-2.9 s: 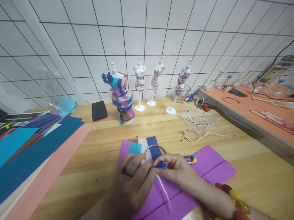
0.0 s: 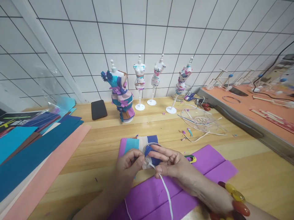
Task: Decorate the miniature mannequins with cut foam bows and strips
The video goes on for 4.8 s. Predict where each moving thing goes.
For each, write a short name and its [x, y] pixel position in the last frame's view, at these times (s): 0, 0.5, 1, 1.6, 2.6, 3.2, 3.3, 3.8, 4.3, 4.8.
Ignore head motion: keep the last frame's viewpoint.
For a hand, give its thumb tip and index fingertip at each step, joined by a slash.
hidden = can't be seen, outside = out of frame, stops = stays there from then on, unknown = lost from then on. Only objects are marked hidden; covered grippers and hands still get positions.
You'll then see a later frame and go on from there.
small dark blue bow: [150, 153] [143, 149] [142, 148] [140, 151] [154, 165] [155, 167] [156, 167] [154, 164] [148, 159] [138, 148]
thin roll of tape: [153, 153] [155, 155] [153, 155] [154, 156] [155, 157] [157, 157] [157, 158] [156, 157] [156, 157] [161, 144]
yellow and black thread snips: [190, 159] [183, 161] [177, 162] [187, 157] [160, 170] [162, 170] [162, 171] [160, 171] [166, 164] [170, 152]
long white tape backing strip: [167, 193] [165, 195] [165, 197] [166, 186] [153, 200] [153, 201] [153, 201] [153, 201] [147, 197] [148, 182]
left hand: [145, 156]/[144, 165] [143, 153]/[144, 158] [142, 151]/[143, 156] [142, 150]/[142, 157] [154, 168]/[151, 172] [156, 171]/[152, 174] [156, 171]/[151, 175] [155, 166]/[151, 169] [149, 154]/[143, 160] [139, 147]/[137, 154]
right hand: [157, 172]/[151, 147] [165, 153]/[162, 152] [189, 162]/[181, 163] [190, 155]/[192, 161] [164, 171]/[162, 173] [163, 172]/[165, 176] [164, 173]/[165, 176] [164, 174]/[163, 175] [163, 174]/[164, 169] [167, 155]/[164, 156]

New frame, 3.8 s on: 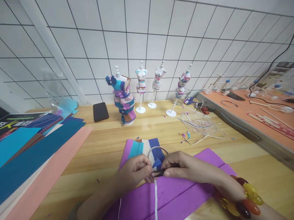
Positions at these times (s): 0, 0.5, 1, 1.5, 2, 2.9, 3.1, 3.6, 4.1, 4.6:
small dark blue bow: [155, 165] [149, 160] [140, 150] [139, 149] [143, 155] [153, 165] [153, 164] [154, 167] [153, 166] [150, 164]
thin roll of tape: [158, 158] [157, 158] [162, 146] [179, 132] stops
yellow and black thread snips: [162, 172] [167, 165] [171, 154] [183, 135] [172, 139] [182, 142] stops
long white tape backing strip: [156, 199] [152, 193] [152, 179] [152, 161] [161, 147] stops
left hand: [156, 167]/[152, 170] [150, 156]/[145, 162] [140, 149]/[139, 155] [140, 149]/[139, 154] [144, 155]/[145, 163] [152, 164]/[152, 165] [153, 166]/[151, 161] [148, 170]/[152, 174] [147, 167]/[152, 170] [150, 166]/[149, 170]
right hand: [165, 175]/[164, 177] [164, 175]/[165, 171] [167, 157]/[165, 158] [182, 137]/[184, 141] [173, 143]/[173, 138] [159, 159]/[157, 155] [159, 159]/[157, 154] [157, 163]/[155, 161] [158, 159]/[156, 158] [157, 164]/[153, 159]

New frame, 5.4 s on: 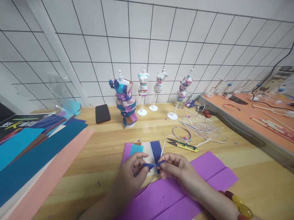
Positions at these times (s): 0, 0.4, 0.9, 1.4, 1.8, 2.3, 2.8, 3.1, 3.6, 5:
left hand: [150, 167]/[149, 158] [149, 166]/[147, 155] [145, 158]/[144, 153] [148, 168]/[148, 157] [148, 172]/[149, 157] [147, 169]/[148, 157] [146, 167]/[146, 155] [147, 169]/[147, 156] [147, 171]/[149, 158] [145, 165]/[144, 153]
right hand: [160, 163]/[159, 164] [161, 161]/[161, 162] [159, 162]/[156, 163] [153, 173]/[150, 170] [154, 172]/[153, 175] [155, 171]/[153, 172] [156, 168]/[153, 167] [157, 166]/[156, 169] [155, 168]/[155, 170] [158, 165]/[157, 166]

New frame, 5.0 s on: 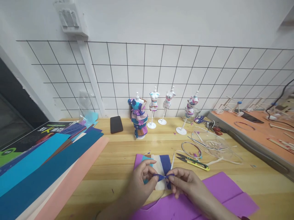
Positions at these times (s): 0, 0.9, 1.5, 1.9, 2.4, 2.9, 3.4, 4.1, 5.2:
small dark blue bow: [164, 177] [149, 138] [138, 134] [140, 143] [143, 134] [146, 107] [128, 91] [133, 94] [128, 103]
miniature mannequin in a multicolored ruffled dress: [139, 117] [138, 118] [139, 117] [138, 117] [138, 117] [137, 117] [136, 118] [135, 119] [128, 130]
left hand: [157, 176]/[156, 164] [133, 118]/[127, 110] [130, 126]/[126, 120] [127, 126]/[124, 121] [131, 128]/[128, 124] [128, 127]/[125, 124] [126, 125]/[122, 121] [124, 123]/[120, 118] [134, 118]/[126, 100]
right hand: [169, 177]/[167, 179] [152, 137]/[154, 140] [141, 134]/[143, 136] [143, 141]/[143, 143] [145, 133]/[148, 137] [149, 110]/[149, 112] [132, 91]/[131, 91] [138, 94]/[136, 95] [135, 102]/[131, 103]

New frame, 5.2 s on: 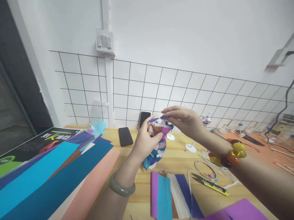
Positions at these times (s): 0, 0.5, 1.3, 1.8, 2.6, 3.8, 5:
small dark blue bow: [159, 119] [165, 121] [159, 127] [157, 127] [156, 127] [158, 125] [158, 125]
left hand: [163, 133]/[155, 115] [162, 131]/[153, 115] [160, 131]/[154, 117] [159, 131]/[152, 117] [159, 128]/[150, 114] [156, 127]/[149, 115] [157, 127]/[149, 115]
right hand: [167, 118]/[163, 119] [173, 124]/[171, 125] [166, 128]/[165, 131] [166, 128]/[165, 131] [164, 129]/[160, 128] [165, 126]/[163, 130] [162, 125]/[162, 117]

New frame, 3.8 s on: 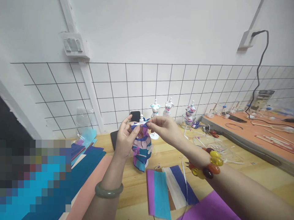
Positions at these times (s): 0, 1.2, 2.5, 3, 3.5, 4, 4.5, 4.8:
miniature mannequin in a multicolored ruffled dress: [142, 145] [142, 146] [141, 146] [141, 145] [140, 146] [144, 139] [147, 130] [148, 130]
left hand: [139, 126]/[132, 115] [140, 126]/[132, 115] [140, 126]/[131, 114] [118, 120]/[122, 116] [117, 120]/[123, 116] [117, 120]/[123, 117] [119, 120]/[125, 118] [119, 120]/[125, 119]
right hand: [147, 124]/[147, 128] [145, 124]/[146, 115] [162, 120]/[160, 118] [149, 111]/[151, 113] [137, 114]/[143, 118] [144, 108]/[142, 108] [151, 106]/[147, 106] [150, 107]/[146, 106]

